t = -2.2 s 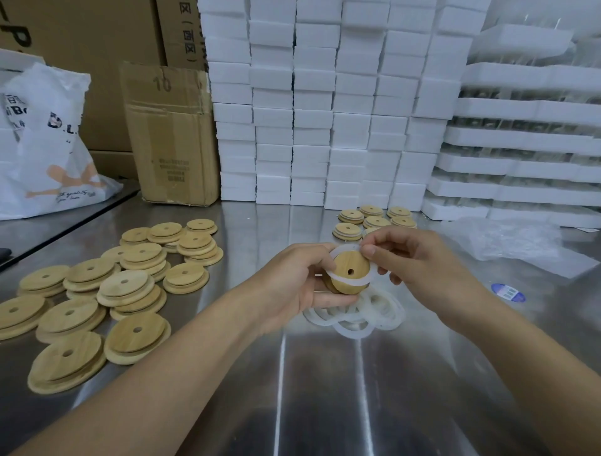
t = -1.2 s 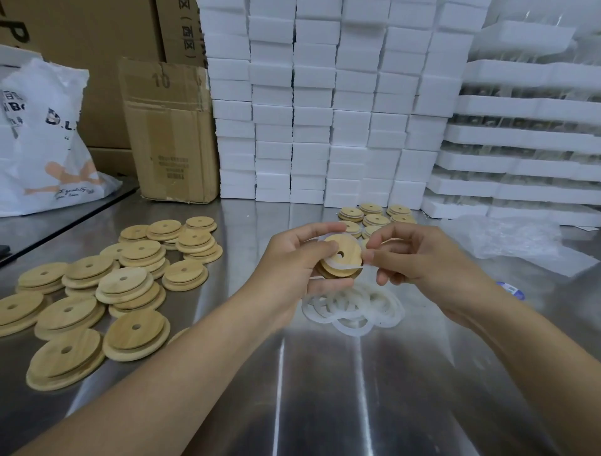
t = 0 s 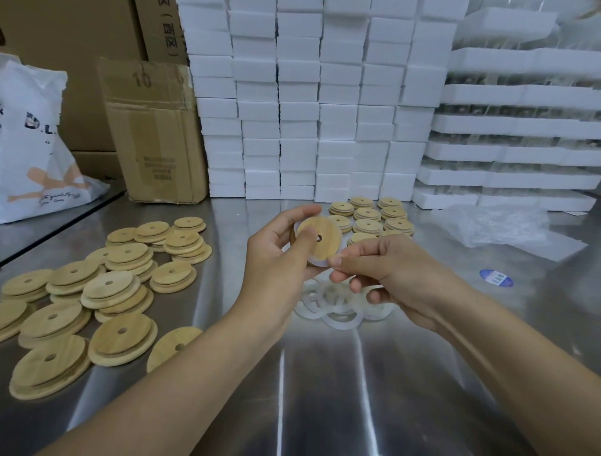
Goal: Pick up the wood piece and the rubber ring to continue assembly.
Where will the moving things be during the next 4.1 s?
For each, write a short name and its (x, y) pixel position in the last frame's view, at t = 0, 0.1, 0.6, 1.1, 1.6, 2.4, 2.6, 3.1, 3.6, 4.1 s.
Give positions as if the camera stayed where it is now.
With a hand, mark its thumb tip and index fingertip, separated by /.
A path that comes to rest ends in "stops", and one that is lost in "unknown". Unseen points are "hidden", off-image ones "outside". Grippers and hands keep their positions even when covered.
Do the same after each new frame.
round wooden lid: (318, 240) (320, 238) (326, 232) (328, 224) (333, 215) (328, 224) (328, 224) (331, 215) (341, 211) (346, 206)
translucent rubber ring: (319, 243) (319, 241) (328, 232) (330, 224) (335, 215) (333, 224) (334, 223) (336, 216) (344, 210) (351, 206)
left hand: (310, 229)/(321, 208) (311, 228)/(323, 208) (320, 229)/(309, 210) (304, 222)/(306, 223) (301, 215)/(306, 220) (308, 220)/(312, 223) (307, 218)/(310, 223) (329, 238)/(329, 244) (321, 229)/(319, 213) (332, 235)/(327, 211)
right hand: (331, 261)/(331, 267) (330, 256)/(337, 261) (336, 242)/(335, 240) (336, 235)/(342, 239) (347, 221)/(349, 225) (344, 233)/(340, 232) (344, 235)/(338, 235) (343, 230)/(335, 227) (347, 227)/(344, 222) (353, 222)/(354, 217)

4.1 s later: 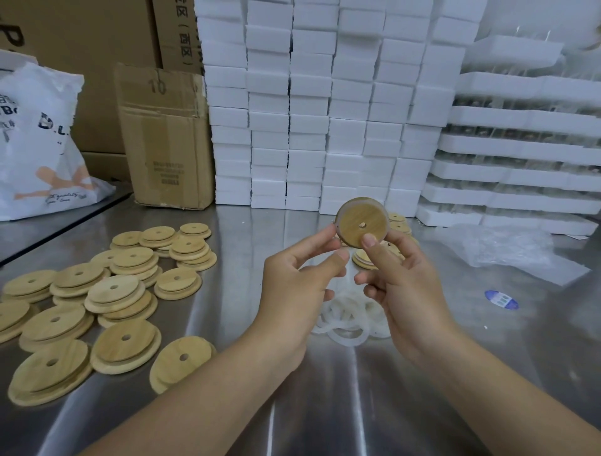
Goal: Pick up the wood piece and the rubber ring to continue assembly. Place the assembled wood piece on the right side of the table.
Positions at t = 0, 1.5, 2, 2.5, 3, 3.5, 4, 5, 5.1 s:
round wooden lid: (362, 224) (340, 238) (345, 265) (315, 255) (314, 212) stops
translucent rubber ring: (362, 222) (341, 237) (343, 269) (312, 260) hidden hidden hidden hidden hidden
round wooden lid: (189, 247) (189, 247) (189, 247) (189, 247) (189, 247) (189, 247) (203, 249) (321, 285) (328, 287)
left hand: (342, 249)/(338, 226) (318, 231)/(318, 228) (325, 259)/(317, 257) (295, 249)/(292, 249) (305, 244)/(304, 250) (276, 273)/(281, 268) (204, 255)/(198, 241) (337, 319)/(329, 268) (348, 321)/(341, 273)
right hand: (363, 237)/(363, 232) (350, 247)/(348, 246) (330, 286)/(344, 244) (352, 288)/(356, 284) (352, 286)/(354, 289) (373, 294)/(363, 287) (341, 297)/(342, 294) (333, 262)/(334, 265) (335, 261)/(336, 263)

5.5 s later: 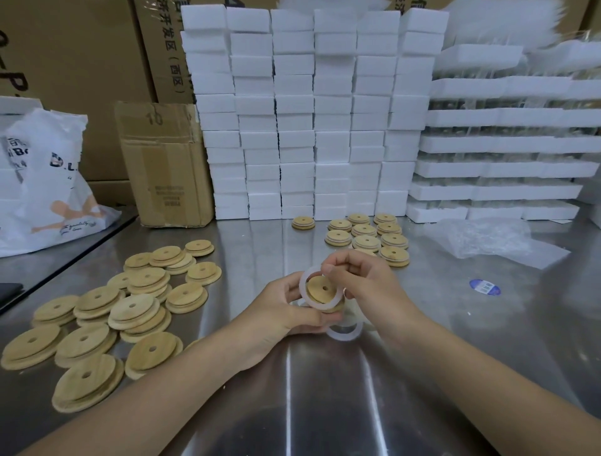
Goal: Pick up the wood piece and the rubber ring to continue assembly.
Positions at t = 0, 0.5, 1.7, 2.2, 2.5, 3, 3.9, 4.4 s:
left hand: (338, 320)/(337, 283) (330, 305)/(332, 279) (305, 281)/(312, 265) (312, 279)/(318, 262) (310, 278)/(319, 266) (304, 270)/(306, 275) stops
right hand: (324, 268)/(324, 271) (327, 271)/(327, 271) (328, 272)/(334, 288) (328, 270)/(336, 282) (329, 271)/(336, 280) (327, 275)/(336, 276) (337, 269)/(343, 274) (334, 266)/(339, 273)

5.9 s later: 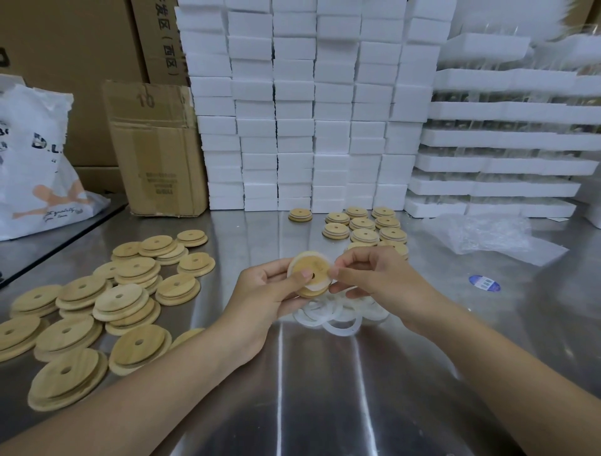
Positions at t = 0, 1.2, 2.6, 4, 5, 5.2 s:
round wooden lid: (309, 275) (315, 271) (299, 274) (307, 273) (359, 264) (356, 268)
translucent rubber ring: (312, 272) (316, 271) (308, 268) (310, 268) (360, 265) (354, 270)
left hand: (308, 270)/(311, 263) (318, 280)/(317, 263) (320, 270)/(317, 256) (316, 276)/(300, 261) (313, 285)/(323, 278) (327, 297)/(337, 292)
right hand: (330, 272)/(332, 276) (328, 267)/(336, 277) (332, 269)/(334, 278) (328, 268)/(327, 254) (348, 271)/(364, 256) (342, 273)/(359, 257)

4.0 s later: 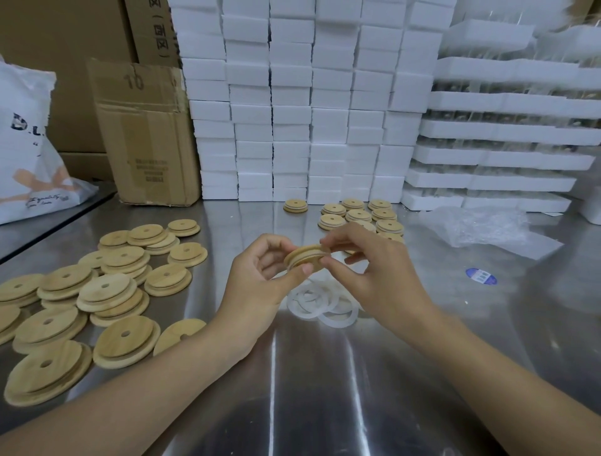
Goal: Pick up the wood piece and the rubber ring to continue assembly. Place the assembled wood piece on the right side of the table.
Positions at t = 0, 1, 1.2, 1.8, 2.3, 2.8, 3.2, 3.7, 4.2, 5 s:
round wooden lid: (306, 258) (360, 252) (356, 256) (301, 230) stops
translucent rubber ring: (306, 259) (356, 257) (350, 261) hidden hidden hidden hidden hidden hidden hidden
round wooden lid: (187, 255) (187, 255) (187, 255) (187, 255) (193, 257) (198, 259) (231, 267) (309, 259) (284, 258) (309, 268)
left hand: (312, 267)/(296, 251) (309, 276)/(320, 270) (323, 288)/(334, 284) (325, 295)/(335, 291) (226, 242)/(236, 238) (214, 263)/(205, 258) (241, 267)/(225, 260) (304, 276)/(306, 229) (285, 258)/(280, 250) (288, 250)/(311, 256)
right hand: (325, 259)/(324, 244) (345, 263)/(361, 247) (338, 265)/(356, 249) (343, 269)/(338, 242) (338, 268)/(336, 259) (334, 269)/(333, 271) (338, 270)/(333, 272) (313, 270)/(308, 261) (318, 289)/(312, 279) (314, 262)/(317, 267)

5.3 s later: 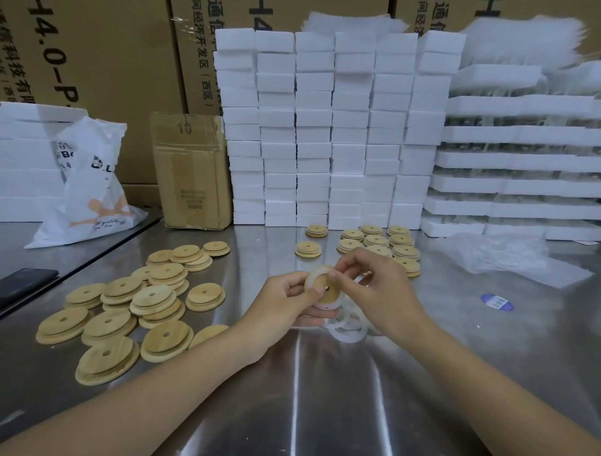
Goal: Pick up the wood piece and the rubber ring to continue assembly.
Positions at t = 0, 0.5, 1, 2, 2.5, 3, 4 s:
round wooden lid: (325, 288) (325, 287) (328, 288) (323, 280) (318, 272) (318, 269) (322, 275)
translucent rubber ring: (325, 288) (325, 285) (327, 285) (324, 276) (319, 269) (320, 270) (322, 275)
left hand: (324, 283)/(331, 281) (322, 279)/(322, 251) (317, 275)/(330, 261) (311, 267)/(321, 254) (305, 265)/(313, 248) (319, 275)/(307, 257) (323, 271)/(320, 247)
right hand: (330, 274)/(336, 277) (336, 267)/(337, 273) (338, 268)/(341, 273) (341, 275)/(344, 282) (335, 276)/(336, 285) (337, 272)/(336, 271) (344, 272)/(344, 279)

